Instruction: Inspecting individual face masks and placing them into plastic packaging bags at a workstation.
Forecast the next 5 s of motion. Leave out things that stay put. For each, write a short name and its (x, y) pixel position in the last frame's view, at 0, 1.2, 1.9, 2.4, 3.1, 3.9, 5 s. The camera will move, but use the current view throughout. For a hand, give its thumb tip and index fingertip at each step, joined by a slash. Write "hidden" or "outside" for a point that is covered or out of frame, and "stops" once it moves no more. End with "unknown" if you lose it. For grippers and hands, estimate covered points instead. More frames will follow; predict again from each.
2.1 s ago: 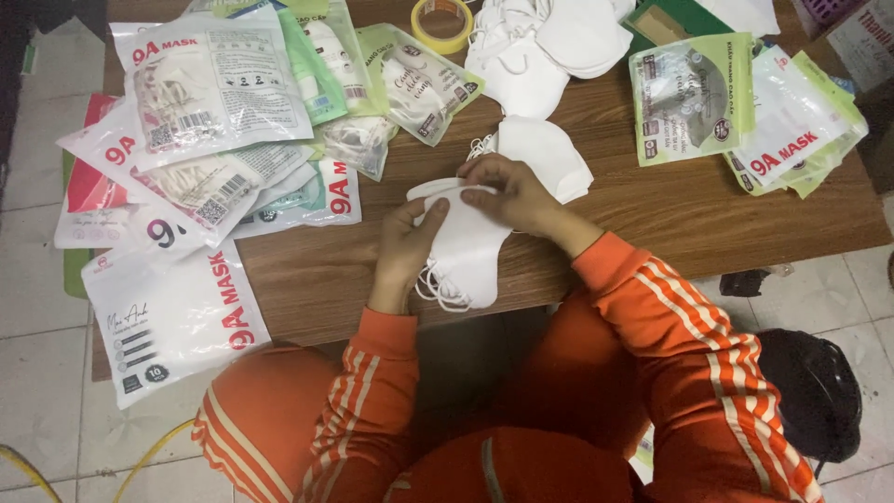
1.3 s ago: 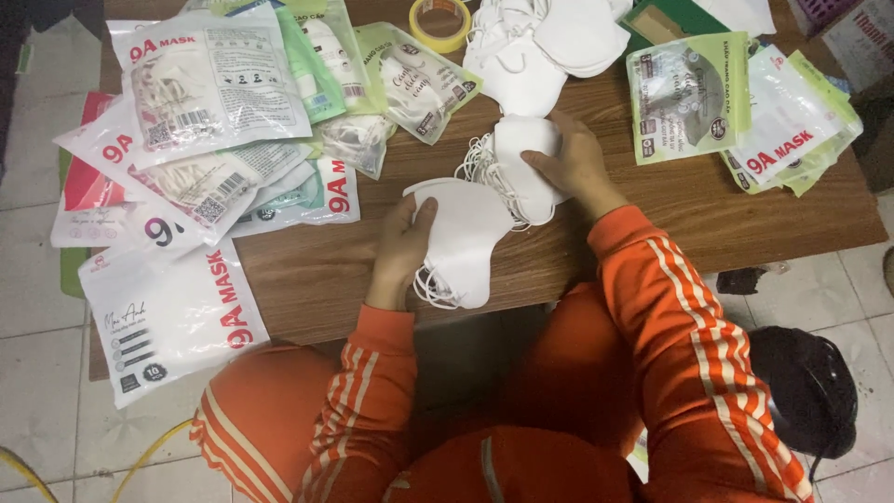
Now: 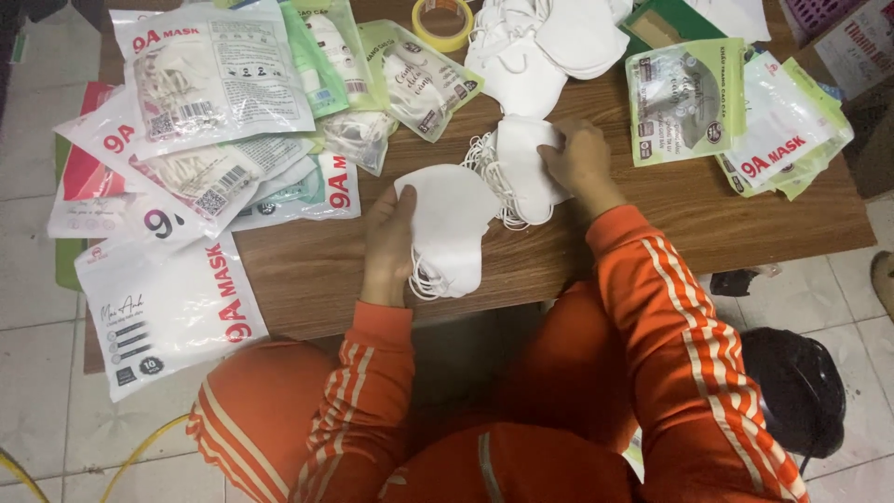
white folded face mask: (532, 163) (449, 220) (452, 225) (451, 226) (449, 226) hidden hidden
white folded face mask: hidden (540, 156) (533, 161) (529, 161) (535, 161) (454, 223) (453, 227)
right hand: (546, 148)/(555, 129) (459, 195)/(460, 167) (528, 158)/(557, 111) (541, 152)/(554, 110) (545, 138)/(553, 121) (461, 192)/(465, 184) (539, 137)/(546, 125)

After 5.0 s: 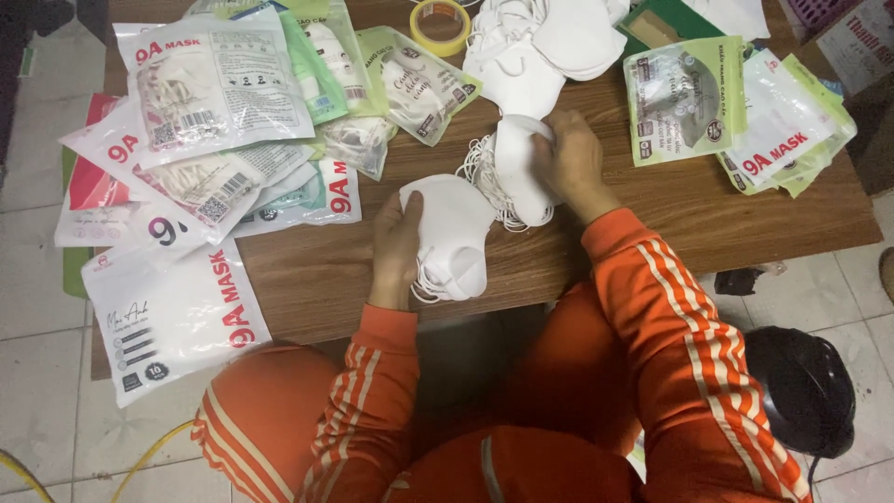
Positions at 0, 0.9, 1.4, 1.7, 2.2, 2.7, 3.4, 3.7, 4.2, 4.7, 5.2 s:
white folded face mask: (525, 165) (463, 223) (454, 222) (453, 223) (464, 211) (495, 170) (528, 168) (528, 170) (527, 170) (507, 174) (459, 238)
left hand: (415, 195)/(419, 187) (411, 194)/(422, 190) (402, 194)/(411, 189) (401, 197)/(409, 189) (419, 199)/(420, 191) (406, 194)/(411, 186) (423, 202)/(410, 170) (428, 214)/(439, 197) (427, 214)/(439, 201) (421, 196)/(436, 199) (425, 203)/(430, 203)
right hand: (537, 139)/(544, 127) (475, 185)/(469, 158) (483, 172)/(465, 160) (489, 191)/(468, 166) (485, 173)/(478, 150) (518, 139)/(517, 120) (530, 158)/(546, 127) (527, 165)/(555, 127) (530, 168)/(556, 130) (518, 140)/(523, 133) (500, 167)/(494, 158)

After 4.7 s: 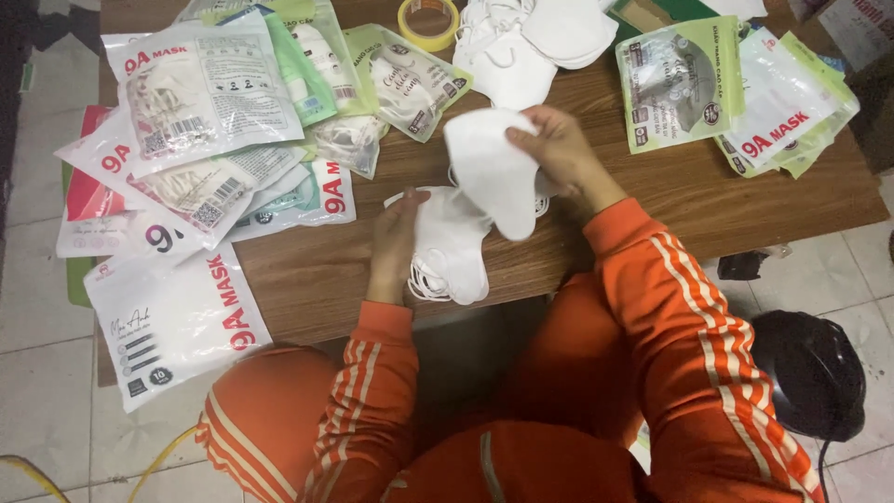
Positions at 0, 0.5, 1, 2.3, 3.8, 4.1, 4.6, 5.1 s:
white folded face mask: (496, 165) (453, 232) (441, 210) (443, 225) hidden hidden hidden hidden
white folded face mask: hidden (540, 149) (528, 154) (515, 148) (452, 222) (452, 225) hidden hidden
white folded face mask: hidden hidden hidden hidden (520, 155) (523, 147) (458, 216) (452, 224)
left hand: (411, 192)/(427, 194) (417, 199)/(423, 198) (395, 193)/(407, 179) (403, 197)/(417, 196) (403, 196)/(410, 186) stops
right hand: (506, 130)/(512, 122) (491, 158)/(485, 149) (529, 150)/(555, 112) (537, 115)/(536, 103) (525, 153)/(544, 111) (546, 116)/(551, 104) (471, 179)/(470, 171) (469, 177)/(466, 165)

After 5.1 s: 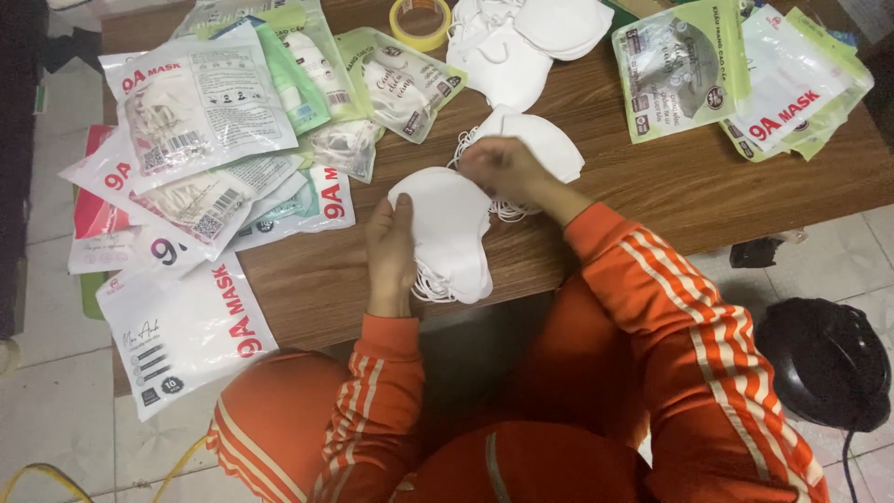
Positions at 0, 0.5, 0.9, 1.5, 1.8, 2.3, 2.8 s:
white folded face mask: (539, 148) (515, 153) (512, 152) (477, 206) (458, 226) (456, 222) (489, 183)
right hand: (461, 177)/(458, 165) (513, 153)/(537, 109) (529, 136)/(531, 116) (477, 173)/(477, 167) (452, 203)/(446, 190) (470, 182)/(466, 173) (491, 149)/(481, 139)

